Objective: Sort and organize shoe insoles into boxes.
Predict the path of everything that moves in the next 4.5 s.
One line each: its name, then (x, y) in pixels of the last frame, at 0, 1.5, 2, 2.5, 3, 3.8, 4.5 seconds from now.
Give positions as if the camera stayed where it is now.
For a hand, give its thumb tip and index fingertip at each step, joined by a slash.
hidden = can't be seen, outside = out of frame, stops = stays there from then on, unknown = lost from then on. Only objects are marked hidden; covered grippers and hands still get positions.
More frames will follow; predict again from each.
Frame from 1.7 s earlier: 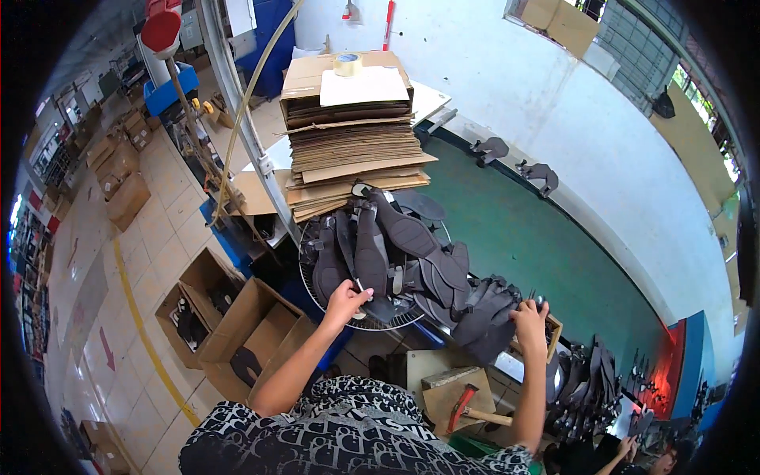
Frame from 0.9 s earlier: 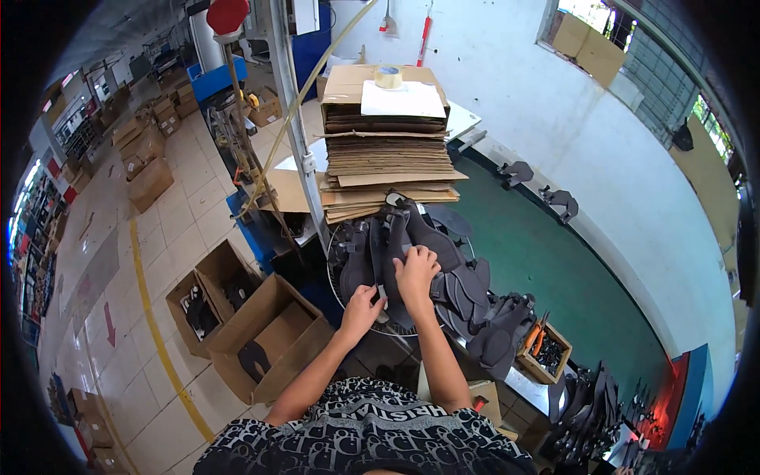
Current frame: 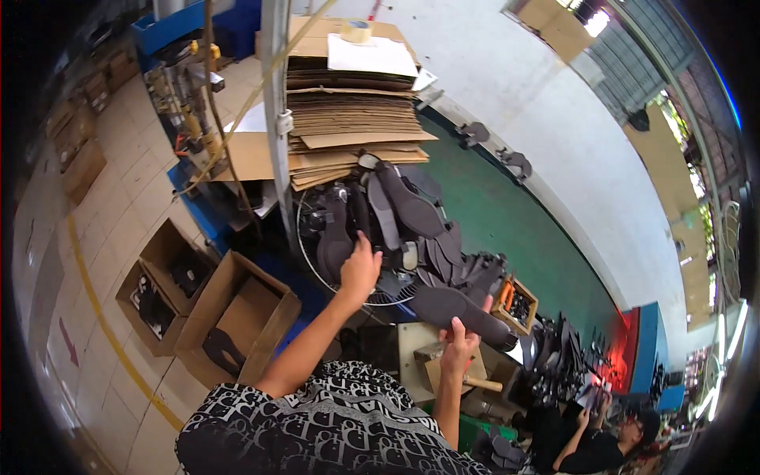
dark grey insole: (461, 315) (481, 285) stops
dark grey insole: (361, 217) (441, 269) (476, 296) (466, 297) (489, 286) stops
dark grey insole: (335, 237) (335, 237) (335, 237) (336, 242) (388, 256) (431, 321) (486, 293)
left hand: (381, 254)/(360, 234) (450, 301)/(445, 291) (387, 292)/(379, 278) (338, 249)/(327, 245) (377, 269)/(374, 251) (430, 316)/(431, 308) (403, 269)/(408, 264)
right hand: (456, 319)/(473, 301) (450, 307)/(460, 291) (483, 272)/(482, 271) (479, 274)/(471, 271) (406, 264)/(397, 257) (464, 322)/(475, 312) (487, 302)/(492, 297)

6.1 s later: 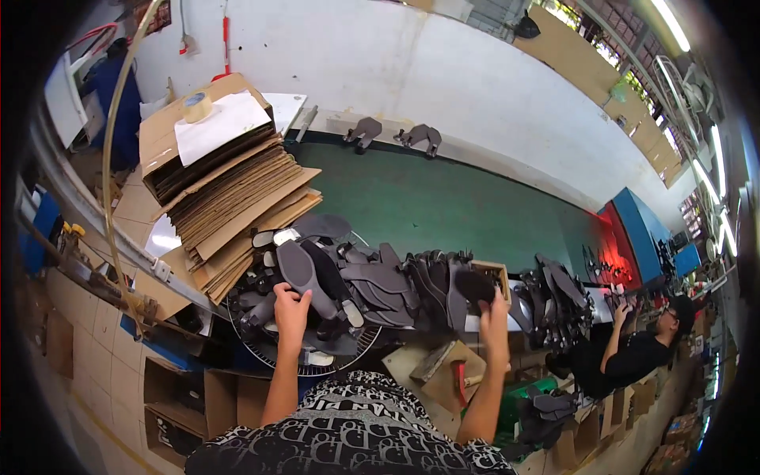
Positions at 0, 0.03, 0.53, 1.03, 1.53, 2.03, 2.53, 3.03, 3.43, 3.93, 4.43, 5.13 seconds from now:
dark grey insole: (475, 285) (464, 289) (434, 291) (435, 288) (435, 288) (435, 288) (435, 288) (435, 288) (435, 269) (393, 329) (288, 434) (263, 421)
dark grey insole: (303, 275) (301, 275) (281, 259) (358, 265) (378, 302) (456, 287) (460, 287) (507, 322) (477, 337) (413, 315) (305, 414) (264, 409)
left hand: (308, 293)/(289, 288) (306, 292)/(289, 288) (275, 286)/(277, 281) (351, 287)/(352, 283) (392, 319)/(394, 312) (400, 342)/(406, 338) (325, 326)/(326, 320) (440, 296)/(429, 289) (449, 288)/(441, 282) (408, 342)/(396, 328) (297, 429)/(289, 425) (276, 418)/(272, 425)
right hand: (474, 304)/(480, 292) (478, 296)/(480, 284) (452, 292)/(445, 290) (446, 281)/(441, 276) (412, 334)/(398, 320) (478, 268)/(471, 272) (475, 257)/(468, 261) (532, 304)/(523, 307) (505, 316)/(496, 316) (419, 311)/(413, 313) (295, 416)/(291, 409) (273, 414)/(275, 410)

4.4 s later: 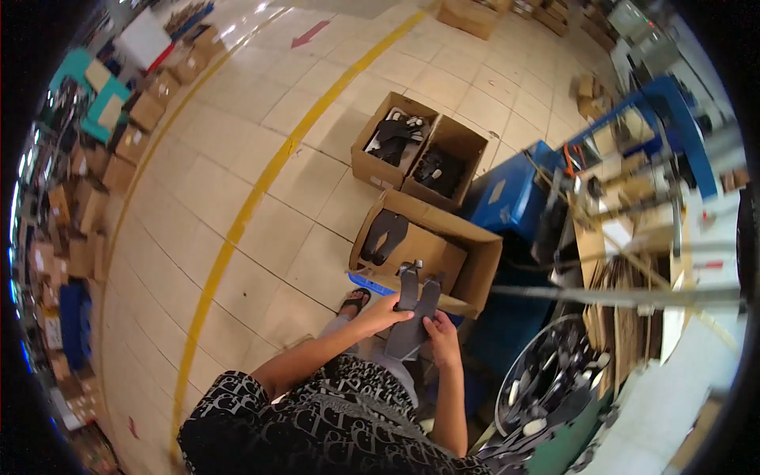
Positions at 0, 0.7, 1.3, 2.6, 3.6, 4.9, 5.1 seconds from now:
dark grey insole: (406, 297) (392, 237) (364, 243) (389, 236) stops
dark grey insole: (416, 321) (404, 236) (378, 240) hidden hidden hidden hidden
dark grey insole: hidden hidden hidden (567, 398) (574, 388) (561, 375) (557, 372)
dark grey insole: hidden hidden hidden hidden hidden (574, 354) (557, 352)
dark grey insole: hidden hidden hidden (545, 442) (581, 439) (564, 434) (564, 434)
left hand: (414, 316)/(415, 303) (392, 259)/(384, 248) (363, 252)/(361, 251) (544, 388)/(542, 373) (544, 380)/(541, 377) (541, 363)/(546, 358) (543, 354)/(547, 350)
right hand: (428, 320)/(431, 312) (397, 257)/(399, 259) (382, 259)/(382, 260) (540, 431)/(542, 425) (558, 448)/(575, 437) (585, 399)/(577, 406) (566, 394)/(560, 402)

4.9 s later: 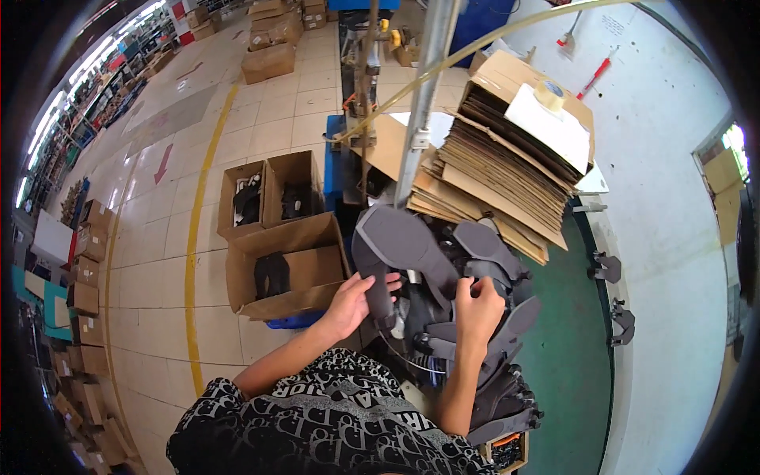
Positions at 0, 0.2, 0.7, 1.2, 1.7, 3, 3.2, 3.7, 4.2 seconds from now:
dark grey insole: (373, 275) (379, 278) (323, 266) (309, 281) (307, 289) (285, 270) stops
dark grey insole: (410, 247) (408, 258) (318, 242) (314, 273) (320, 280) hidden hidden hidden hidden
dark grey insole: (514, 325) (514, 325) hidden hidden hidden (515, 318) (528, 335) (425, 275) (323, 265)
dark grey insole: (487, 247) (487, 247) (487, 247) hidden hidden (491, 245) (504, 254) (414, 246) (275, 257)
left hand: (373, 279)/(385, 271) (373, 271)/(385, 264) (312, 270)/(317, 257) (292, 278)/(297, 280) (302, 297)/(301, 299) (460, 234)/(457, 208) (481, 231)/(480, 219) (385, 215)/(403, 223) (285, 273)/(290, 274)
right hand: (474, 276)/(478, 290) (458, 288)/(462, 299) (334, 266)/(336, 264) (319, 285)/(318, 286) (319, 281)/(322, 283) (498, 324)/(515, 333) (521, 342)/(518, 347) (426, 264)/(428, 270) (324, 269)/(332, 259)

